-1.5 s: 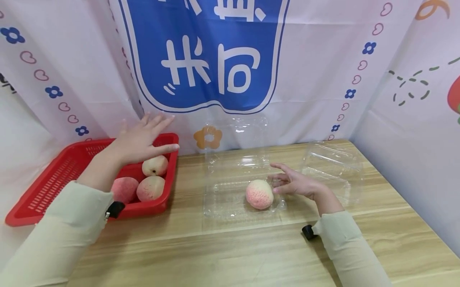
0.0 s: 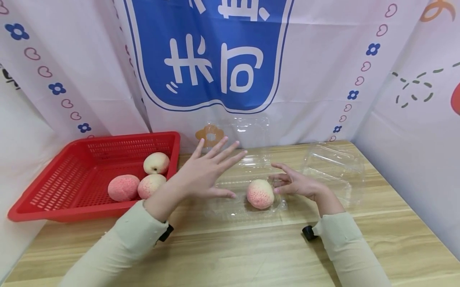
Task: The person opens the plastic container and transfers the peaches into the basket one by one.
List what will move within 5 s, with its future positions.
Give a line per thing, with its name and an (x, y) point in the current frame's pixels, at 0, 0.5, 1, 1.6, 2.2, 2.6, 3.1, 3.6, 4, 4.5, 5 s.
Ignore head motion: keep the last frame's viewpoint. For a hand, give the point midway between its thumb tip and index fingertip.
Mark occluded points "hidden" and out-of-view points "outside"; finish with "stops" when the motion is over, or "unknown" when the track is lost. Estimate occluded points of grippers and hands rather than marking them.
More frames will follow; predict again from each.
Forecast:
pink and cream peach: (261, 195) (261, 195) (261, 195) (261, 195) (261, 197) (263, 199) (260, 199) (257, 198) (253, 193) (244, 184) (230, 173)

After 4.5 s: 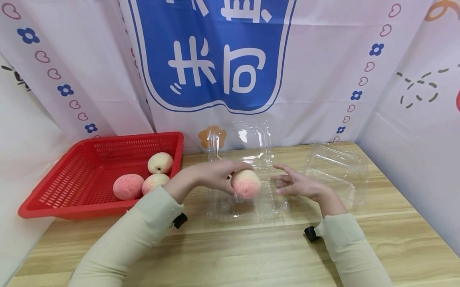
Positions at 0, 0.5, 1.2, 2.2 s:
pink and cream peach: (246, 184) (232, 173) (200, 155) hidden
left hand: (239, 184) (227, 175) (194, 158) unknown

